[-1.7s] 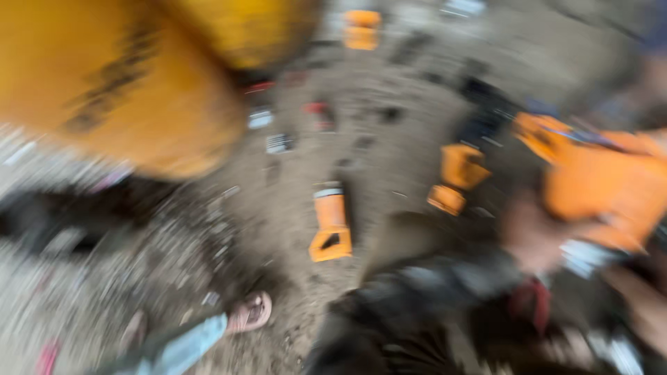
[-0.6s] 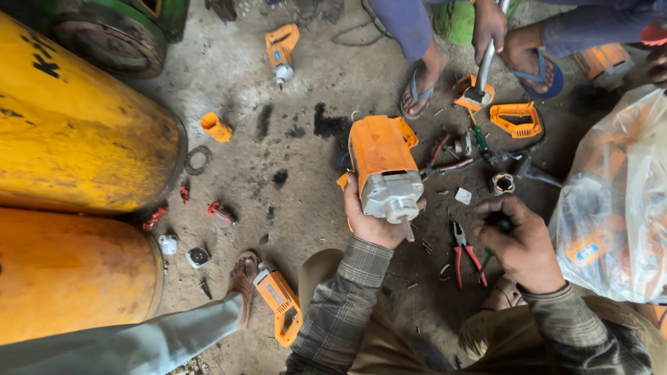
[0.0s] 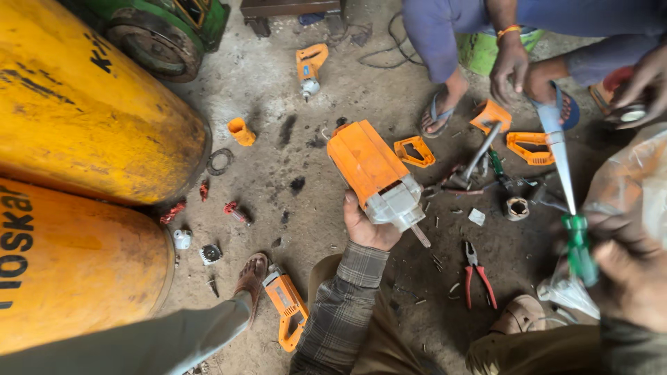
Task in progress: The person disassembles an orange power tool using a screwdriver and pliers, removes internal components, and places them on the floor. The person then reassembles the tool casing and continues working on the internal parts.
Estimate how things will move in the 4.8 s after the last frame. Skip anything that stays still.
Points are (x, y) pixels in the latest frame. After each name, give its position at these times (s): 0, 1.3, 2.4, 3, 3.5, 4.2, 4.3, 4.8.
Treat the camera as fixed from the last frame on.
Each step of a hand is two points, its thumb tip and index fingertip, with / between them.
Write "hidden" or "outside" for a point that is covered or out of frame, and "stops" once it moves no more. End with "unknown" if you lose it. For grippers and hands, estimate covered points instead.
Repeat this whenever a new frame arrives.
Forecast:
silver metal gear cover: (398, 207) (391, 211) (406, 213) (401, 202) (403, 202) (408, 206) stops
green-handled screwdriver: (573, 217) (469, 270) (476, 271) (478, 248) (482, 242) (476, 249) (476, 255) (479, 248)
left hand: (345, 193)/(380, 165) (334, 193)/(366, 149) (358, 200)/(380, 174) (352, 196)/(369, 166) (354, 199)/(370, 168) (360, 198)/(375, 170) (361, 199)/(377, 171) (366, 198)/(379, 169)
right hand: (584, 244)/(569, 221) (492, 279)/(468, 267) (478, 282)/(475, 266) (505, 260)/(489, 253) (490, 261)/(496, 249) (488, 260)/(482, 253) (490, 260)/(478, 263) (477, 266)/(486, 252)

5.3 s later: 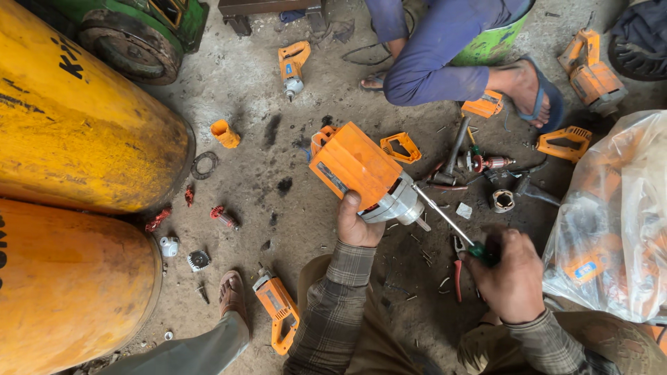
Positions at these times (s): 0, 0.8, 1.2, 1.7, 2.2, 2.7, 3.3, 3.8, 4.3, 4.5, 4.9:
orange power tool motor housing: (355, 167) (387, 177) (393, 182) (416, 195) (410, 188) (352, 164) (332, 174) (317, 181) (380, 221) (386, 220) (392, 209)
silver metal gear cover: (399, 204) (418, 224) (423, 231) (433, 247) (447, 240) (435, 266) (455, 247) (452, 245) (436, 225) (435, 235) (425, 231)
green-handled screwdriver: (471, 244) (464, 260) (463, 254) (477, 242) (480, 246) (485, 253) (490, 261) (479, 258) (464, 240) (460, 249) (449, 245)
left hand: (352, 197)/(364, 167) (380, 209)/(385, 177) (382, 214)/(389, 183) (400, 226)/(404, 191) (406, 221)/(404, 185) (358, 183)/(366, 161) (328, 184)/(349, 166) (333, 198)/(332, 169) (386, 249)/(375, 226) (392, 256)/(387, 226) (422, 245)/(423, 214)
right hand: (466, 257)/(484, 236) (456, 263)/(460, 261) (452, 262)/(465, 263) (461, 233)/(454, 237) (463, 259)/(449, 219) (438, 283)/(441, 240) (469, 281)/(464, 224) (476, 269)/(462, 217) (442, 240)/(445, 217) (437, 249)/(442, 224) (429, 243)/(432, 221)

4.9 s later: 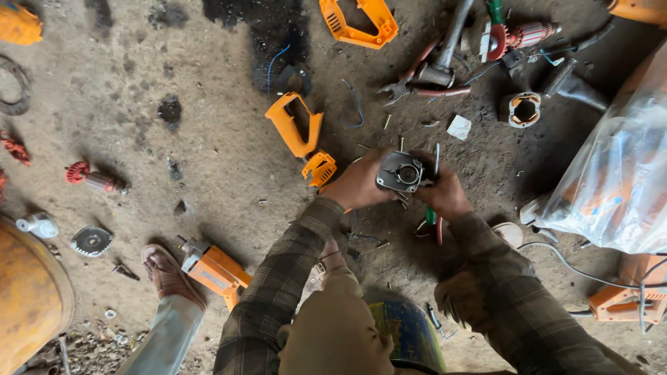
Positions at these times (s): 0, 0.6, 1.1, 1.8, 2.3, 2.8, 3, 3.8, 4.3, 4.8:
silver metal gear cover: (400, 172) (391, 150) (387, 152) (390, 152) (388, 155) (389, 153) (388, 157) (396, 120) (399, 114) (390, 176)
green-handled screwdriver: (434, 185) (419, 135) stops
red-handled pliers: (439, 224) (444, 199) (415, 174) (447, 164) (414, 163) (458, 168) (418, 177) (444, 181) (445, 183) (447, 200)
left hand: (397, 198)/(397, 146) (395, 170)/(382, 129) (389, 175)/(376, 132) (390, 175)/(377, 132) (387, 176)/(379, 131) (389, 174)/(375, 132) (386, 170)/(378, 135) (381, 144)/(365, 111) (404, 137)/(389, 91) (366, 208)/(391, 185)
right hand: (406, 188)/(410, 150) (428, 221)/(457, 192) (411, 206)/(428, 179) (411, 179)/(431, 165) (405, 190)/(424, 169) (413, 184)/(434, 170) (399, 194)/(420, 176) (424, 201)/(448, 187) (426, 203)/(450, 188) (434, 202)/(430, 198)

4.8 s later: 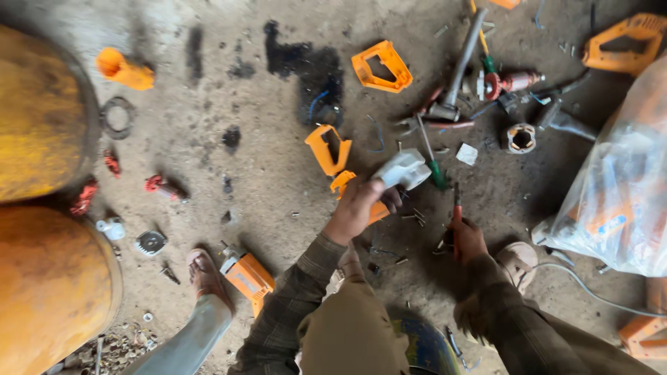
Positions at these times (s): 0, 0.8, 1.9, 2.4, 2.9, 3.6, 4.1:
orange power tool motor housing: (375, 211) (375, 211) (370, 211) (365, 211) (351, 198) (323, 245) (368, 203)
silver metal gear cover: (403, 171) (311, 194) (97, 173) stops
red-handled pliers: (457, 210) (447, 241) (445, 236) (449, 230) (449, 226) (468, 354) (488, 368)
left hand: (383, 182)/(403, 174) (281, 214)/(280, 205) (368, 231)/(354, 200) (371, 228)/(353, 193) (334, 201)/(340, 178) (338, 283)/(287, 234) (377, 211)/(331, 182)
right hand: (446, 213)/(443, 212) (435, 245)/(433, 232) (431, 239)/(438, 232) (439, 239)/(446, 221) (442, 241)/(444, 225) outside/(475, 359) (448, 370)/(469, 325)

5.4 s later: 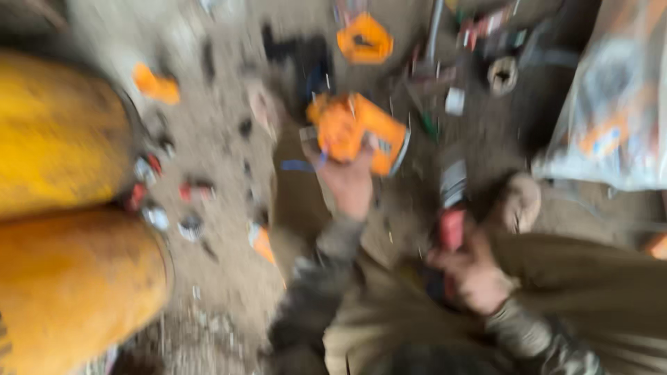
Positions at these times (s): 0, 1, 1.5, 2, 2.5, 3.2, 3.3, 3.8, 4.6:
orange power tool motor housing: (363, 133) (355, 134) (384, 132) (361, 131) (387, 134) (393, 120) (387, 122) (345, 143) (315, 143)
red-handled pliers: (452, 217) (546, 246) (529, 268) (508, 276) (502, 270) (503, 264) (492, 259) (454, 241) (429, 237)
left hand: (372, 138)/(340, 122) (363, 142)/(320, 123) (392, 140)/(369, 123) (375, 145)/(341, 134) (403, 145)/(381, 130) (396, 120)/(378, 109) (379, 119)/(366, 109) (306, 140)/(331, 118) (287, 162)/(312, 137)
right hand: (437, 253)/(446, 232) (510, 292)/(503, 258) (495, 295)/(490, 271) (487, 314)/(482, 283) (476, 314)/(473, 278) (474, 306)/(473, 273) (472, 302)/(472, 268) (449, 285)/(445, 254) (440, 291)/(423, 272)

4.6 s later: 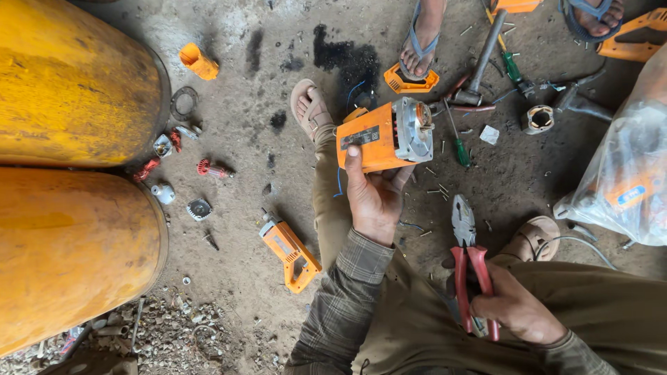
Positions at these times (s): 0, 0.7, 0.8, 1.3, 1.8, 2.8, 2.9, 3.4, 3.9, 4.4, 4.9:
orange power tool motor housing: (377, 139) (404, 141) (402, 143) (403, 167) (394, 174) (396, 180) (397, 180) (408, 182) (399, 175) (398, 160) (391, 166)
red-handled pliers: (469, 253) (451, 227) (446, 227) (447, 252) (430, 264) (453, 253) (455, 253) (462, 240) (481, 260) (465, 240) (485, 215)
left hand: (350, 150)/(372, 133) (381, 154)/(396, 137) (381, 154)/(398, 135) (376, 180)/(396, 146) (356, 182)/(385, 152) (372, 203)/(363, 153) (377, 204)/(361, 152) (418, 217)/(377, 164) (408, 191)/(374, 149) (389, 157)/(367, 137) (378, 162)/(358, 139)
right hand: (476, 309)/(457, 287) (467, 292)/(432, 248) (454, 283)/(429, 243) (459, 304)/(428, 258) (436, 320)/(417, 274) (460, 299)/(443, 255) (458, 298)/(443, 255) (460, 282)/(453, 249) (463, 289)/(471, 245) (456, 271)/(459, 242) (469, 255)/(470, 234)

